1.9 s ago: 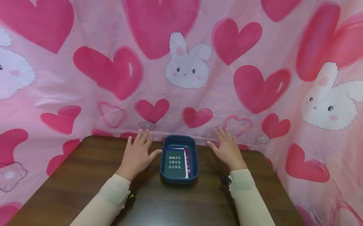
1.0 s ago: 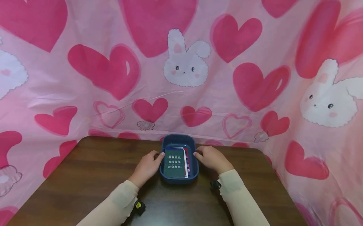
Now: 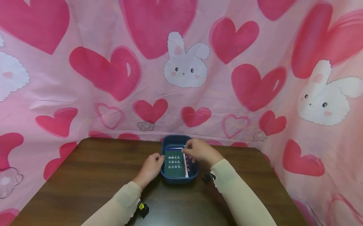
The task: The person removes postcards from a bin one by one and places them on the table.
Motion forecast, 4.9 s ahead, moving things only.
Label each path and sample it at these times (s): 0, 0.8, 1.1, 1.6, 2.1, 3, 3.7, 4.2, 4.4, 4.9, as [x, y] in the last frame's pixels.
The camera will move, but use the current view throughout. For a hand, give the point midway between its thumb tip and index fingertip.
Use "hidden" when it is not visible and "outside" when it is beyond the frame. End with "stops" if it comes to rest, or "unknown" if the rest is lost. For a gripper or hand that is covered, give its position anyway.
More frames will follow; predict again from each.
green postcard with white text: [175, 163] [175, 163] [177, 162] [188, 149] [207, 145] [206, 160] stops
right hand: [184, 155] [176, 158] [179, 156] [191, 140] [213, 138] [211, 157] [210, 156] [211, 154] [211, 153] [192, 141]

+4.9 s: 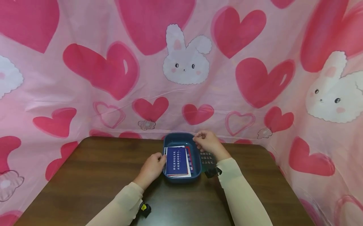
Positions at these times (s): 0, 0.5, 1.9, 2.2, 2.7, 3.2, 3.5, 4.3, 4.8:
blue postcard with white text: [177, 161] [177, 160] [186, 149] [205, 144] [217, 147] [213, 157] [212, 159] stops
right hand: [194, 140] [181, 150] [189, 135] [210, 133] [222, 138] [216, 148] [214, 151] [216, 153] [206, 146]

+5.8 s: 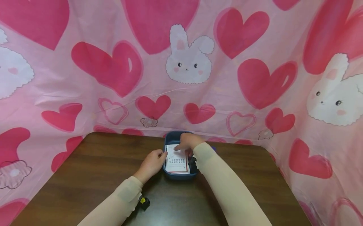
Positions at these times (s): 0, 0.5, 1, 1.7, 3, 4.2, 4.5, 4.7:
white postcard with dark text: [176, 158] [177, 159] [181, 154] [201, 141] [213, 155] [207, 152] stops
right hand: [178, 149] [178, 152] [183, 143] [208, 132] [217, 149] [213, 145] [206, 139] [198, 137]

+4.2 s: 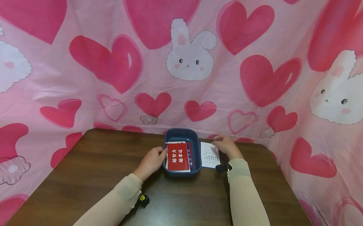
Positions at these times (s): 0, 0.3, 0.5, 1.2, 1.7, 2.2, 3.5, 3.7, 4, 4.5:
red postcard with large white characters: [178, 157] [178, 157] [178, 157] [178, 157] [179, 157] [181, 155] [209, 139] [210, 141] [213, 144] [213, 154]
right hand: [214, 143] [207, 137] [199, 135] [180, 144] [180, 148] [182, 141] [215, 127] [217, 128] [219, 134] [218, 144]

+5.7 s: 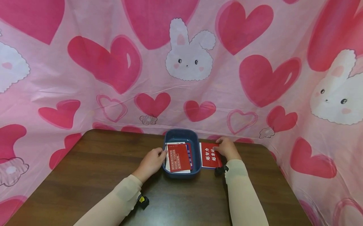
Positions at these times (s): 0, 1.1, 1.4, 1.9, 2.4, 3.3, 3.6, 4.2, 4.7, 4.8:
red postcard with dense white text: [179, 158] [179, 158] [179, 158] [179, 158] [178, 155] [183, 152] [189, 146] [204, 140] [213, 141] [214, 142]
right hand: [216, 147] [201, 138] [192, 137] [180, 139] [179, 148] [183, 139] [192, 133] [209, 129] [219, 131] [220, 132]

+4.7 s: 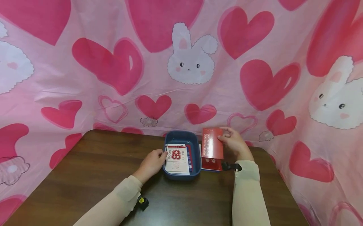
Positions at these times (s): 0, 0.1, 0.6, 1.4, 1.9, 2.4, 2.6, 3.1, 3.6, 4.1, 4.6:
red postcard with dense white text: [213, 143] [213, 144] [216, 149] [213, 157] stops
right hand: [219, 133] [220, 134] [222, 140] [218, 148] [218, 150] [218, 150] [217, 147] [200, 137] [179, 146] [177, 153] [180, 146]

